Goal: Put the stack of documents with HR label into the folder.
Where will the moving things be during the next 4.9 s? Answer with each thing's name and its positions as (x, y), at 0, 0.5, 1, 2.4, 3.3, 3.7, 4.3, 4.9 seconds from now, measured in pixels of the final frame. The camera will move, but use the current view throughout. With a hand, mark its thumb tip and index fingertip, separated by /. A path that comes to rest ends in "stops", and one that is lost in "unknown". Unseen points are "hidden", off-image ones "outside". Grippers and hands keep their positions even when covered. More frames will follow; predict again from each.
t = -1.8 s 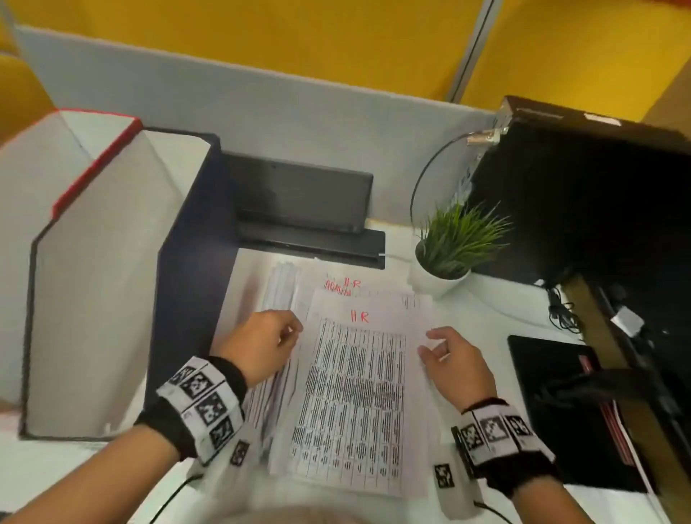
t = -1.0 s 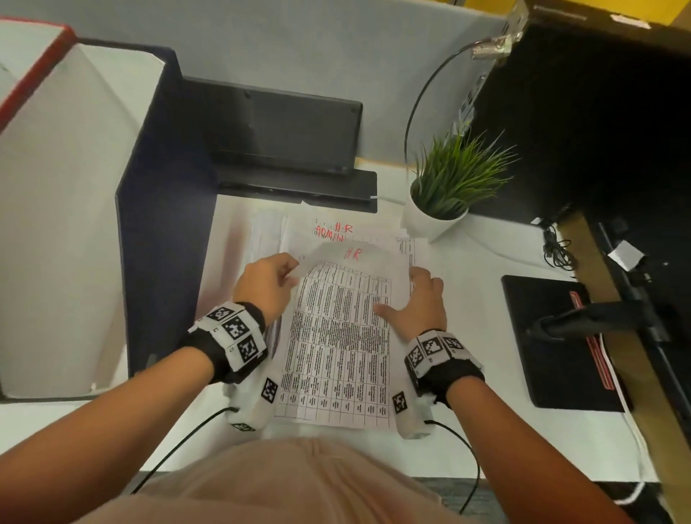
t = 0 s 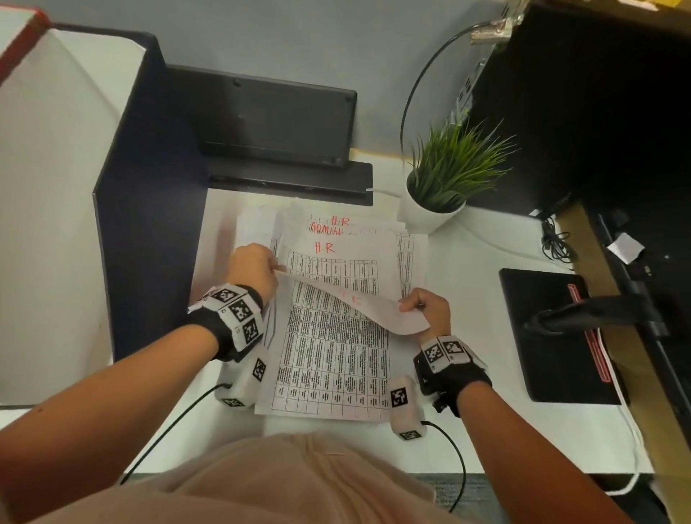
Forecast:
first stack of HR-labeled documents: (335, 340) (341, 332) (340, 344) (346, 311) (349, 228) (341, 146) outside outside
left hand: (271, 268)/(277, 270) (281, 259)/(295, 255) (294, 272)/(273, 280) (281, 222)/(306, 247) (309, 240)/(306, 225) (272, 184)/(264, 203) outside outside
right hand: (405, 310)/(409, 309) (389, 300)/(422, 268) (405, 311)/(418, 311) (397, 281)/(412, 281) (382, 244)/(398, 222) (383, 209)/(404, 181) (380, 295)/(405, 273) (374, 313)/(411, 278)

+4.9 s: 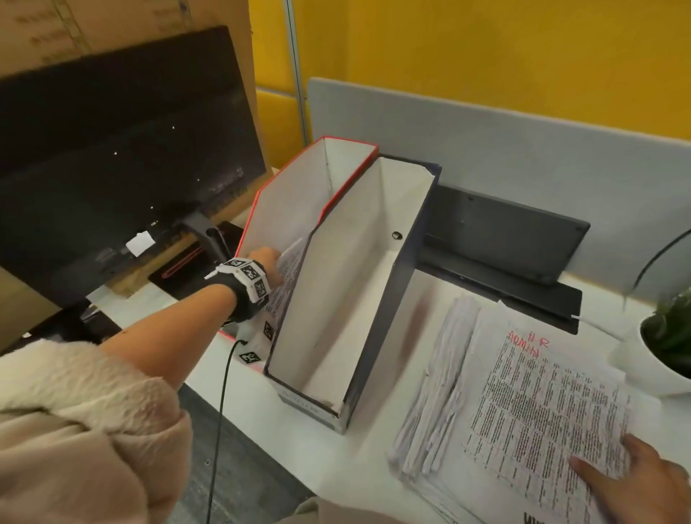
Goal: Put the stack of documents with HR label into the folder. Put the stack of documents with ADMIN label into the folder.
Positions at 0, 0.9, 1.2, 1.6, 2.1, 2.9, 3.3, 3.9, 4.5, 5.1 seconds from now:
first stack of HR-labeled documents: (285, 279) (258, 321) (258, 321) (258, 321) hidden hidden hidden hidden hidden hidden
first stack of ADMIN-labeled documents: (540, 427) (540, 427) (540, 427) (565, 447) (579, 467) (588, 453) (576, 469) (587, 466) (583, 467) (579, 479)
left hand: (282, 283)/(278, 267) (486, 313)/(484, 308) (482, 364)/(461, 367) (486, 353)/(495, 351) (481, 343)/(480, 360) (475, 353)/(486, 357) (474, 359)/(462, 359) (481, 352)/(491, 344) (468, 353)/(487, 358) (473, 360)/(465, 370)
right hand: (566, 459)/(624, 441) (549, 451)/(603, 426) (552, 457)/(592, 429) (551, 458)/(608, 421) (610, 477)/(615, 474) (598, 451)/(646, 431) (618, 484)/(634, 492) (624, 483)/(640, 487) (598, 471)/(617, 472) (619, 494)/(622, 487)

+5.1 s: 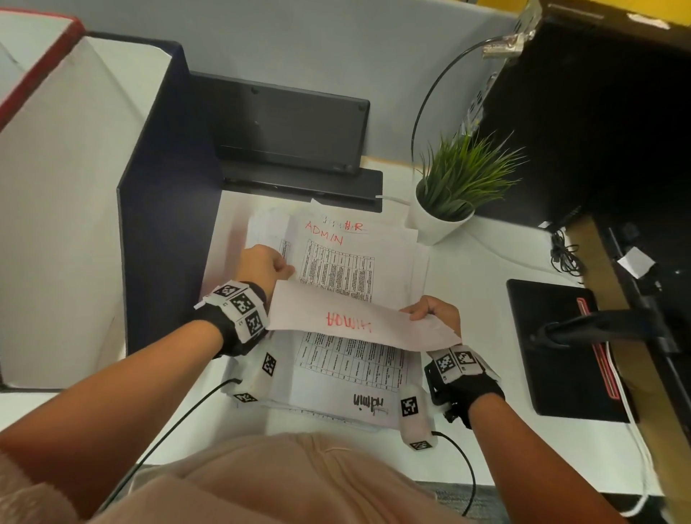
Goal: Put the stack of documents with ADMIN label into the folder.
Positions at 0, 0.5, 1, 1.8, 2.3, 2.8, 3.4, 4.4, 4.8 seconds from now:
first stack of ADMIN-labeled documents: (351, 340) (357, 327) (352, 339) (348, 334) (350, 339) (350, 334) (363, 304) (374, 221) (340, 174)
left hand: (291, 267)/(282, 280) (283, 272)/(296, 272) (283, 253)/(283, 266) (292, 261)/(300, 262) (283, 283)/(297, 281) (299, 269)/(313, 249) (323, 236)/(329, 241) (319, 249)/(311, 232) (266, 205)/(263, 186)
right hand: (413, 325)/(411, 320) (390, 317)/(418, 289) (406, 317)/(413, 315) (411, 324)/(418, 317) (390, 310)/(404, 300) (394, 313)/(407, 309) (415, 270)/(417, 267) (386, 256)/(408, 238) (385, 231)/(409, 198)

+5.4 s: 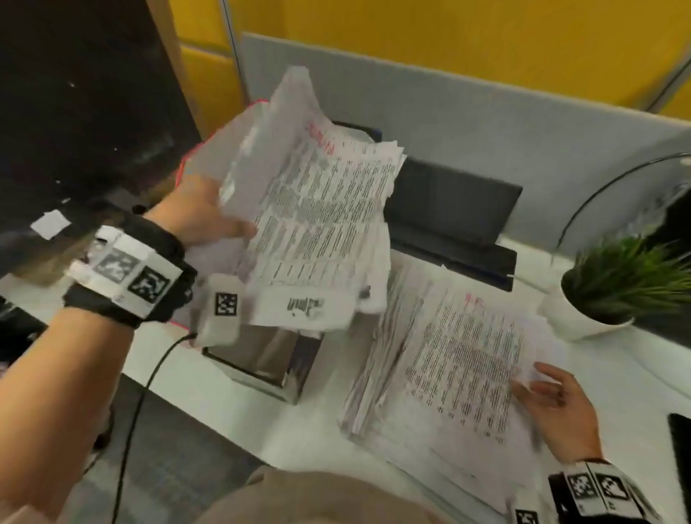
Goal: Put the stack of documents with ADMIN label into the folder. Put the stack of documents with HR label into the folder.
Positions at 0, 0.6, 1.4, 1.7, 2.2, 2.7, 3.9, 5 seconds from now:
first stack of ADMIN-labeled documents: (313, 214) (297, 292) (277, 309) stops
second stack of HR-labeled documents: (466, 373) (466, 373) (466, 373) (466, 373) (465, 390) (467, 405) stops
left hand: (256, 229)/(232, 209) (285, 299)/(272, 285) (425, 316)/(419, 314) (423, 330)/(407, 331) (416, 322)/(430, 326) (427, 327)/(418, 328) (427, 324)/(412, 319) (435, 311)/(419, 318)
right hand: (510, 382)/(530, 363) (501, 405)/(532, 376) (488, 417)/(518, 374) (484, 425)/(509, 378) (500, 387)/(537, 371) (524, 422)/(530, 417) (536, 416)/(549, 420) (537, 423)/(548, 425)

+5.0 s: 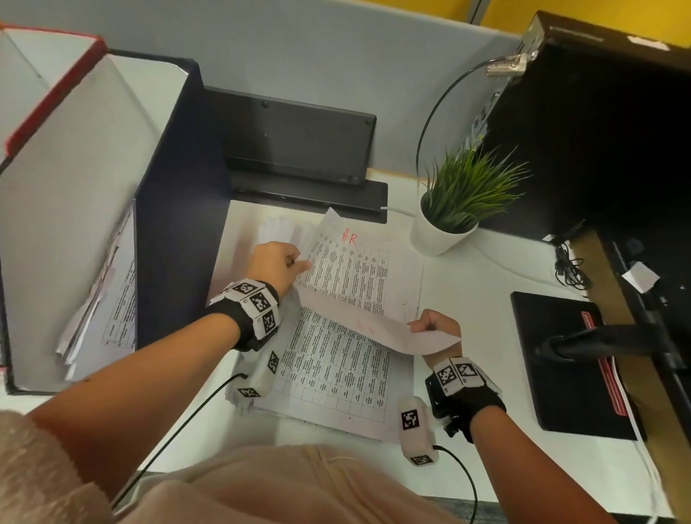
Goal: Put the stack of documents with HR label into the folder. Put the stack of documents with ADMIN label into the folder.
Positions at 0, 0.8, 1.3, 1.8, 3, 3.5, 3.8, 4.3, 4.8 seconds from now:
second stack of HR-labeled documents: (345, 348) (350, 354) (355, 293) (375, 241) outside outside (16, 246) outside outside
left hand: (310, 260)/(294, 272) (299, 256)/(293, 275) (301, 215)/(333, 236) (329, 243)/(325, 224) outside outside (14, 281)/outside (75, 60)/(96, 51) (294, 285)/(270, 293)
right hand: (418, 334)/(422, 334) (421, 335)/(423, 341) (408, 273)/(415, 263) (407, 242)/(426, 222) unknown

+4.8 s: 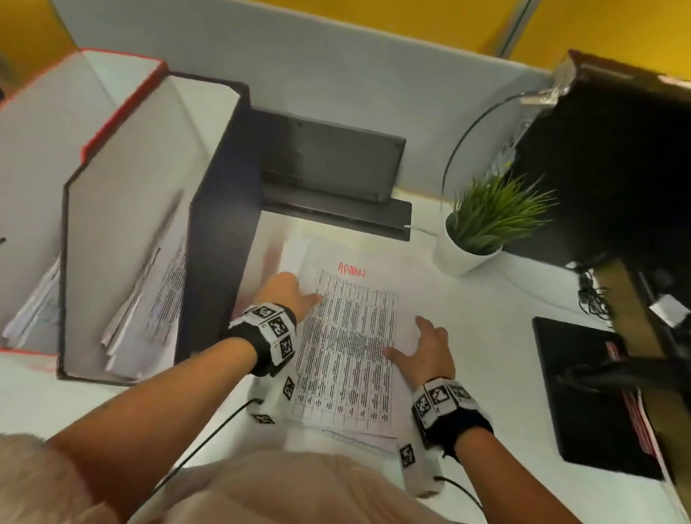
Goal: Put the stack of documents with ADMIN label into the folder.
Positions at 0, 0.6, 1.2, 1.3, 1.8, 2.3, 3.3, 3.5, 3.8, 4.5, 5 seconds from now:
second stack of ADMIN-labeled documents: (348, 348) (352, 345) (357, 364) (358, 364) (357, 369) (359, 352) (360, 368) (366, 365) (361, 360) (365, 367) (371, 355)
left hand: (320, 296)/(297, 302) (313, 281)/(330, 276) (328, 287)/(302, 293) (331, 296)/(300, 293) (330, 295)/(309, 298) (319, 274)/(332, 262) (323, 288)/(310, 296) (319, 277)/(323, 288) (318, 282)/(337, 284) (336, 295)/(324, 286) (317, 283)/(336, 290)
right hand: (382, 347)/(418, 316) (400, 329)/(431, 312) (424, 353)/(424, 351) (423, 355)/(422, 350) (416, 354)/(420, 350) (411, 337)/(422, 335) (425, 351)/(432, 345) (431, 348)/(433, 349) (422, 346)/(439, 340) (435, 347)/(436, 344) (415, 341)/(439, 324)

